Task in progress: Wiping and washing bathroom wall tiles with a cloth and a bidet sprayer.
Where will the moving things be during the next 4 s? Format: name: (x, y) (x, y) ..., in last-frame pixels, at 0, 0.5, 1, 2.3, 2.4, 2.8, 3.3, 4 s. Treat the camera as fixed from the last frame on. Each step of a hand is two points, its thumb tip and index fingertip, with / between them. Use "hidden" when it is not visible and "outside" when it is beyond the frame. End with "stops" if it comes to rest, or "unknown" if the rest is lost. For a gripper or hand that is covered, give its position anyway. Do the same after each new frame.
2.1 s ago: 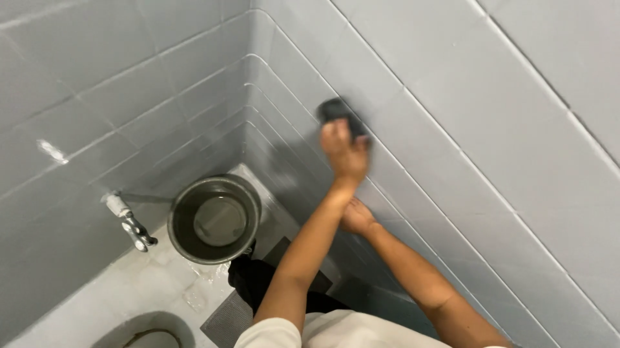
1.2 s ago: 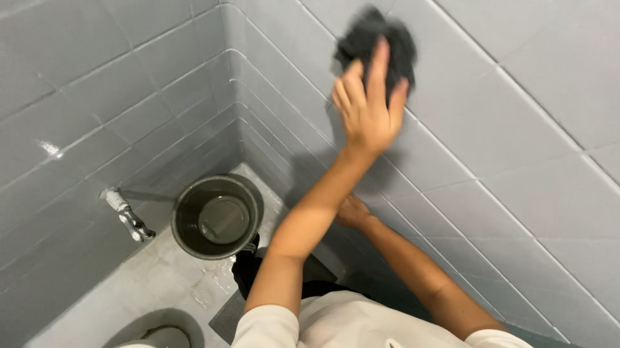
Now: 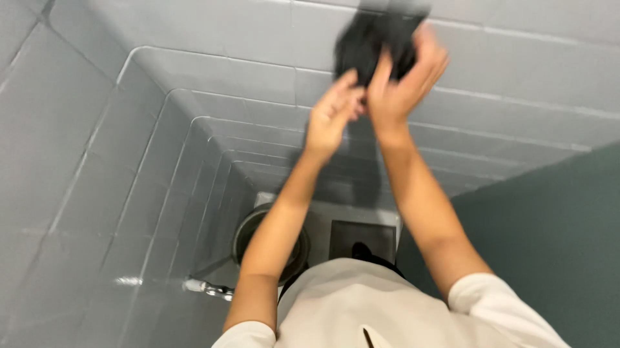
dark gray cloth: (376, 43) (360, 133) hidden (552, 88) (577, 53) (411, 56) outside (582, 91)
left hand: (351, 104)/(350, 83) (307, 132)/(313, 125) (337, 123)/(343, 116) (354, 91)/(357, 65) (356, 91)/(357, 66) (355, 94)/(358, 68) (366, 93)/(361, 66) (393, 97)/(404, 74)
right hand: (385, 54)/(412, 39) (364, 136)/(360, 125) unknown

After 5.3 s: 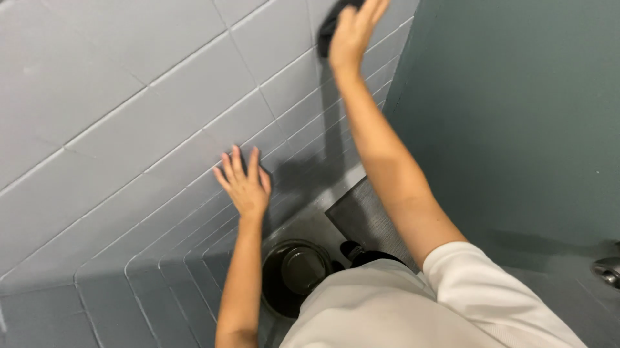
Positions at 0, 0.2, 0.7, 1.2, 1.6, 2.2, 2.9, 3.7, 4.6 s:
dark gray cloth: (332, 26) (306, 58) (331, 116) (273, 178) (342, 84) (331, 141) (387, 24) outside outside
left hand: (259, 168)/(256, 148) (276, 194)/(273, 174) (277, 226)/(276, 214) (265, 247)/(261, 237) (274, 242)/(270, 232) (298, 201)/(297, 192) (293, 179)/(293, 170) (289, 146)/(292, 133) (257, 115)/(257, 97)
right hand: (345, 17)/outside (298, 85)/(321, 51) (337, 115)/(335, 124) (281, 178)/(283, 185) (362, 70)/(378, 74) (351, 118)/(349, 131) (392, 15)/(413, 8) outside outside

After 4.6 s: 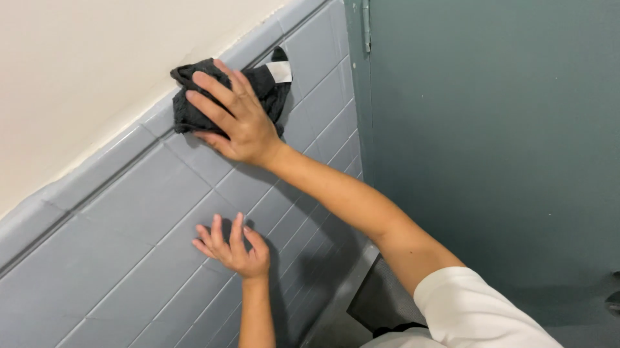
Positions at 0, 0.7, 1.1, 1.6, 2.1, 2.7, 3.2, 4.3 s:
dark gray cloth: (231, 97) (337, 115) (328, 84) (341, 164) (299, 181) (305, 234) (336, 177) (300, 268)
left hand: (242, 231)/(239, 217) (249, 211)/(238, 197) (252, 211)/(241, 197) (253, 214)/(244, 199) (248, 239)/(242, 220) (258, 285)/(259, 267) (293, 299)/(297, 286) (307, 330)/(304, 319)
right hand: (195, 133)/(191, 98) (331, 112)/(341, 96) (318, 77)/(335, 60) (342, 151)/(358, 147) (286, 194)/(286, 172) (318, 213)/(314, 221) (342, 163)/(348, 165) (308, 248)/(308, 255)

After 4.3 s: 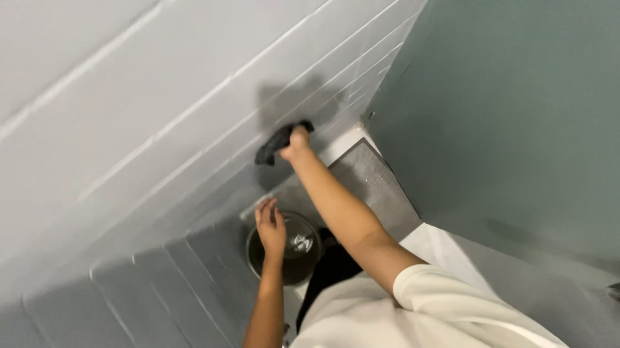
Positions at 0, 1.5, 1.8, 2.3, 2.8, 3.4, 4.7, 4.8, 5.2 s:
dark gray cloth: (281, 141) (333, 264) (347, 283) (343, 299) (253, 331) (264, 324) (282, 292) (283, 282) (248, 341)
left hand: (277, 210)/(277, 200) (330, 292)/(330, 289) (350, 314)/(350, 311) (359, 324)/(354, 321) (356, 332)/(350, 326) (352, 315)/(349, 310) (368, 314)/(364, 311) (366, 316)/(362, 312) (359, 314)/(356, 311)
right hand: (296, 123)/(292, 128) (317, 272)/(312, 257) (334, 298)/(327, 279) (320, 323)/(315, 298) (268, 338)/(243, 338) (264, 339)/(251, 332) (260, 307)/(270, 307) (260, 304)/(264, 290) outside/(255, 345)

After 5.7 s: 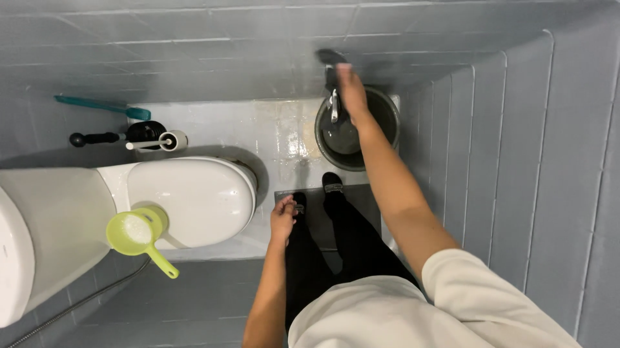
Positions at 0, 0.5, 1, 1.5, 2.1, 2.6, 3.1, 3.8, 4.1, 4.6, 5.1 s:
dark gray cloth: (333, 70) (322, 126) (303, 173) (211, 199) (21, 262) outside stops
chrome bidet sprayer: hidden hidden hidden outside outside outside outside (199, 257) (265, 214) (287, 177) (281, 186)
left hand: (291, 203)/(291, 197) (298, 204)/(299, 197) (274, 217)/(274, 208) (188, 260)/(188, 252) (65, 344)/(66, 345) outside outside (210, 260)/(206, 258) (274, 227)/(269, 221) (294, 184)/(287, 182) (290, 190)/(282, 192)
right hand: (336, 68)/(343, 76) (327, 109)/(325, 115) (305, 155)/(305, 160) (211, 181)/(225, 166) (1, 250)/(21, 224) (18, 282)/(17, 266) (57, 255)/(55, 251) (179, 201)/(180, 200) (256, 152)/(254, 154) (332, 133)/(321, 136) (295, 138)/(284, 144)

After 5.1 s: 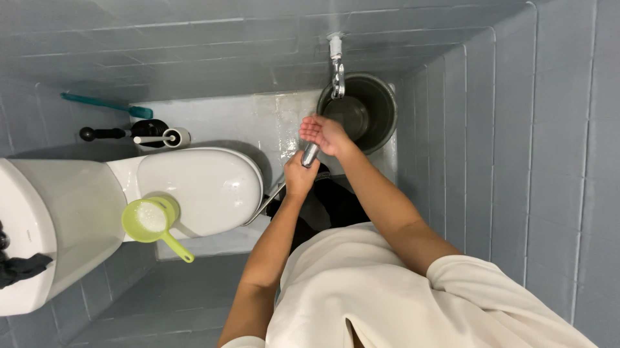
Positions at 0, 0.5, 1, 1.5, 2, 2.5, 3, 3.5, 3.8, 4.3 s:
chrome bidet sprayer: (309, 155) (300, 148) (299, 145) (300, 146) (312, 149) (305, 144) (296, 151) (292, 145) (297, 148) (294, 152)
left hand: (316, 159)/(309, 161) (307, 151)/(300, 153) (307, 149)/(299, 151) (308, 150)/(300, 151) (318, 155)/(310, 155) (313, 148)/(305, 151) (304, 152)/(298, 156) (302, 149)/(295, 153) (305, 152)/(298, 156) (306, 155)/(299, 158)
right hand: (316, 113)/(306, 119) (312, 110)/(303, 115) (313, 106)/(305, 113) (338, 78)/(328, 81) (338, 113)/(321, 120) (318, 107)/(307, 116) (351, 104)/(340, 102) (349, 100)/(341, 97) (345, 105)/(339, 99) (344, 105)/(337, 100)

